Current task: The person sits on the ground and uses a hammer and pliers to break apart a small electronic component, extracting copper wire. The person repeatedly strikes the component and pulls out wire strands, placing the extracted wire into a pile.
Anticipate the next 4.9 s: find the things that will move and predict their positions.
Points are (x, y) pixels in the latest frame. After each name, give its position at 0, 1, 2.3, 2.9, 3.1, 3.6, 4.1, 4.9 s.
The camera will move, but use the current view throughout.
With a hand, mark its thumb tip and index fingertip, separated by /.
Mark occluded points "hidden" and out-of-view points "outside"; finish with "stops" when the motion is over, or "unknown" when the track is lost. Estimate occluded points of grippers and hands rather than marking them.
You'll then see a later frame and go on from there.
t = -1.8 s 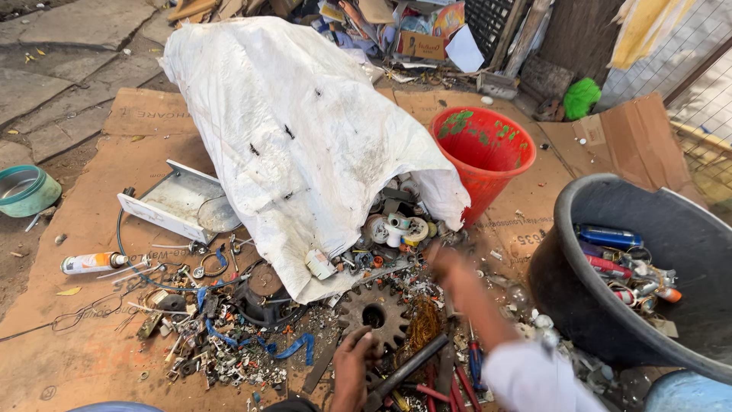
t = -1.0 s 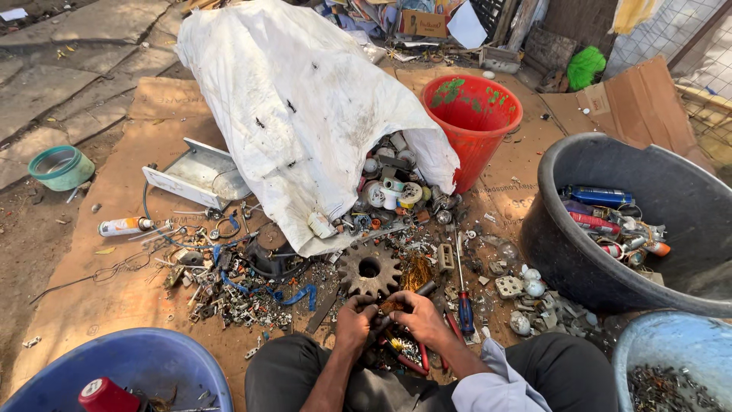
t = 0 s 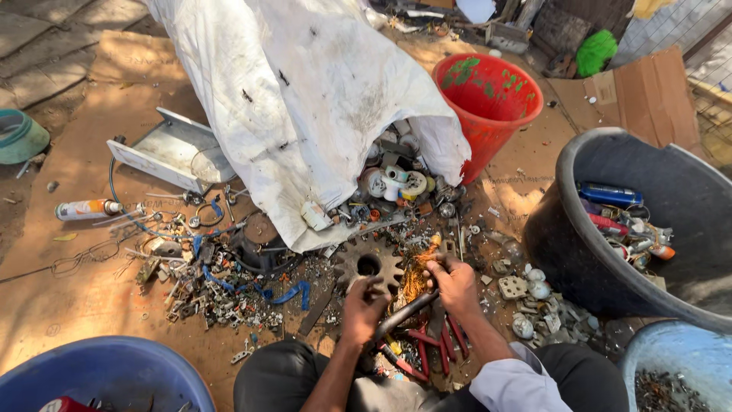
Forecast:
metal hammer with dark handle: (399, 316) (399, 316) (399, 316) (399, 316) (399, 316) (399, 316) (399, 316) (422, 313)
small copper-wound coil component: (379, 291) (396, 298) (387, 310) (375, 290) (375, 289) (375, 289) (356, 288) (354, 285)
left hand: (388, 295)/(380, 276) (393, 301)/(391, 285) (393, 311)/(392, 307) (371, 287)/(370, 282) (372, 286)/(370, 282) (372, 287)/(370, 281) (351, 290)/(348, 279) (348, 288)/(346, 283)
right hand: (432, 260)/(428, 258) (400, 307)/(398, 293) (489, 246)/(476, 258) (434, 263)/(428, 255) (438, 263)/(432, 248) (435, 263)/(430, 253) (443, 260)/(441, 254) (437, 339)/(441, 333)

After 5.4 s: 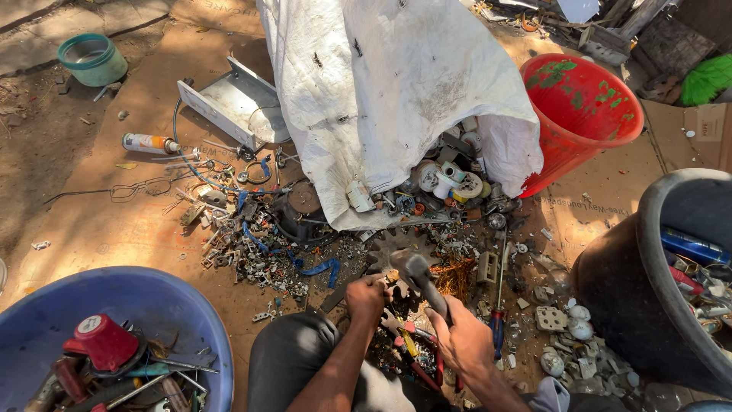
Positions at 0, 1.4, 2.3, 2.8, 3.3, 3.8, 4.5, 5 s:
metal hammer with dark handle: (429, 291) (489, 330) (429, 294) (462, 310) (449, 308) (488, 325) (444, 289) (432, 305)
left hand: (382, 283)/(383, 275) (349, 275)/(341, 271) (383, 288)/(387, 280) (378, 287)/(387, 278) (375, 292)/(381, 272) (365, 284)/(360, 273) (387, 291)/(389, 288) (396, 291)/(395, 293)
right hand: (431, 313)/(441, 308) (447, 307)/(449, 305) (430, 322)/(441, 315) (444, 322)/(449, 311) (438, 326)/(446, 311) (454, 321)/(455, 314) (439, 311)/(441, 311) (434, 326)/(446, 320)

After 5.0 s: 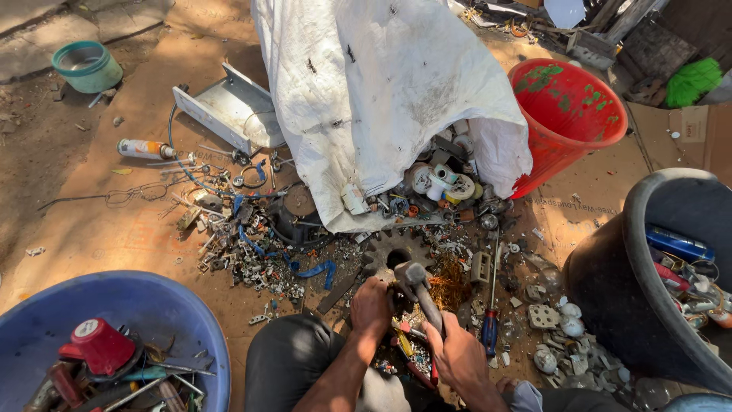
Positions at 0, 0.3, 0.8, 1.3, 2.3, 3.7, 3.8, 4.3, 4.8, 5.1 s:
metal hammer with dark handle: (423, 296) (430, 293) (417, 291) (421, 288) (427, 284) (440, 285) (439, 287) (453, 294) (474, 308) (441, 302)
right hand: (427, 321)/(438, 316) (428, 324)/(439, 319) (426, 316)/(439, 313) (426, 316)/(439, 314) (429, 317)/(435, 311) (436, 316)/(439, 310) (436, 318)/(438, 316) (446, 327)/(455, 314) (448, 329)/(452, 321) (435, 330)/(441, 329)

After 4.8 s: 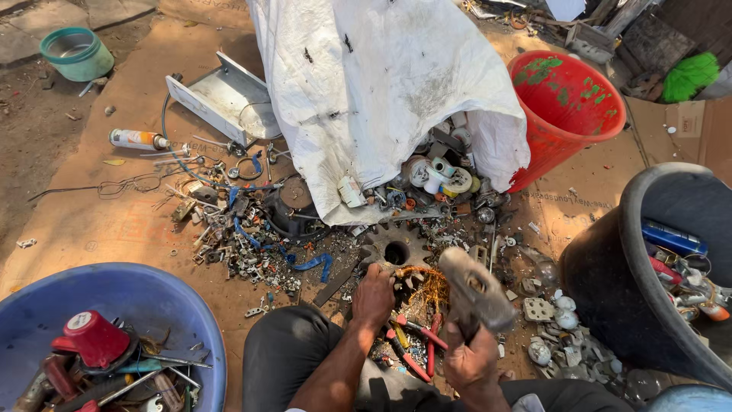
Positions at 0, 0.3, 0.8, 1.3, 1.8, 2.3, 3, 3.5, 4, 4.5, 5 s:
metal hammer with dark handle: (472, 300) (439, 296) (392, 347) (414, 349) stops
small copper-wound coil component: (398, 271) (395, 268) (401, 263) (414, 277) (419, 281) (382, 261) (398, 282) (410, 298) (420, 284) (411, 280) (427, 277)
bunch of copper wire strands: hidden hidden hidden hidden hidden (441, 269) (485, 302) (464, 278) hidden hidden hidden
left hand: (392, 280)/(388, 285) (381, 286)/(382, 287) (390, 263)/(396, 262) (406, 270)/(408, 270) (416, 277)/(419, 278) (373, 254)/(378, 265) (456, 316)/(451, 280) (410, 268)/(426, 288) (414, 276)/(414, 269) (402, 267)/(408, 269) (417, 274)/(418, 272)
right hand: (446, 321)/(450, 313) (432, 323)/(438, 322) (387, 373)/(396, 369) (420, 289)/(423, 278) (425, 287)/(419, 286) (503, 280)/(498, 276) (506, 296)/(499, 300) (478, 261)/(485, 244) (430, 284)/(427, 283) (425, 286)/(426, 290) (441, 275)/(434, 280)

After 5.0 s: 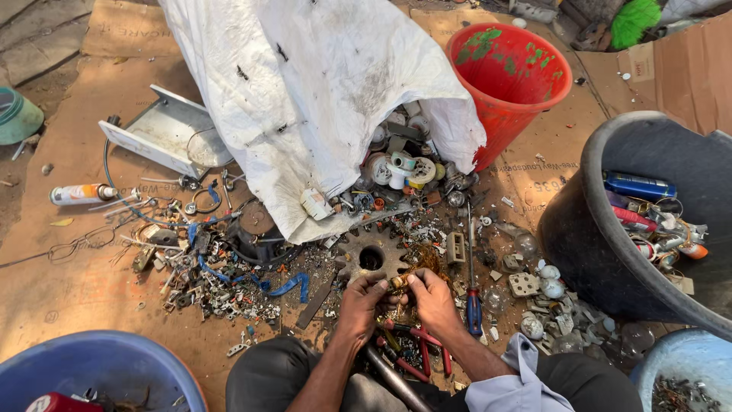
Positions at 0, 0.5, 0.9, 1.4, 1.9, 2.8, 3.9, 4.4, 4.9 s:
small copper-wound coil component: (397, 282) (393, 282) (366, 275) (381, 279) (388, 280) (382, 282) hidden hidden (378, 283)
bunch of copper wire strands: hidden hidden (408, 266) hidden hidden hidden (433, 266) (423, 292) (404, 296)
left hand: (385, 281)/(388, 277) (387, 290)/(385, 277) (366, 279)/(366, 272) (379, 285)/(381, 278) (379, 283)/(380, 277) (374, 284)/(375, 280) (283, 267)/(288, 266) (419, 312)/(420, 295) (357, 268)/(379, 272)
right hand: (409, 277)/(404, 282) (406, 280)/(403, 285) (445, 255)/(442, 258) (394, 295)/(393, 269) (399, 279)/(402, 280) (392, 289)/(390, 281) (464, 261)/(468, 256) (434, 297)/(434, 302) (410, 271)/(414, 243)

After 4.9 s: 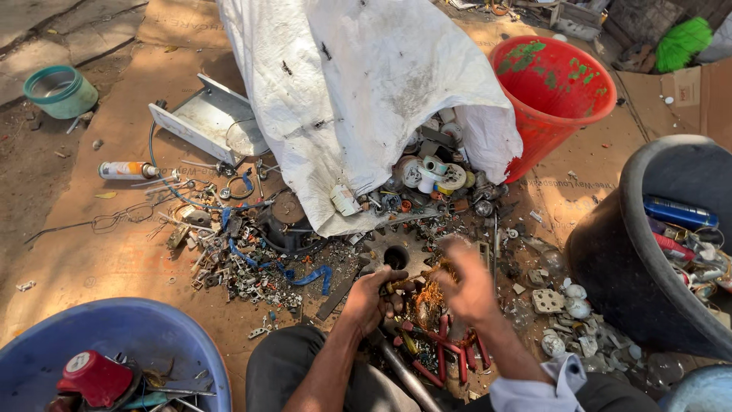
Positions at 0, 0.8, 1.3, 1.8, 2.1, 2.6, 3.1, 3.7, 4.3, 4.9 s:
metal hammer with dark handle: (396, 362) (396, 362) (386, 350) (400, 285) (396, 277) (397, 278) (408, 272) (396, 284) stops
small copper-wound coil component: (403, 283) (402, 278) (380, 270) (375, 270) (376, 269) (377, 272) (375, 269) (374, 270) (378, 271) (374, 277)
left hand: (384, 266)/(404, 272) (395, 281)/(398, 278) (372, 273)/(369, 274) (368, 273)/(367, 277) (368, 273)/(369, 278) (365, 273)/(365, 275) (370, 273)/(364, 262) (370, 280)/(372, 276) (371, 280)/(369, 275) (368, 280)/(366, 278)
right hand: (437, 273)/(443, 246) (412, 283)/(409, 274) (383, 365)/(391, 354) (405, 305)/(411, 285) (406, 297)/(411, 281) (403, 296)/(407, 277) (412, 298)/(412, 284) (405, 302)/(408, 281) stops

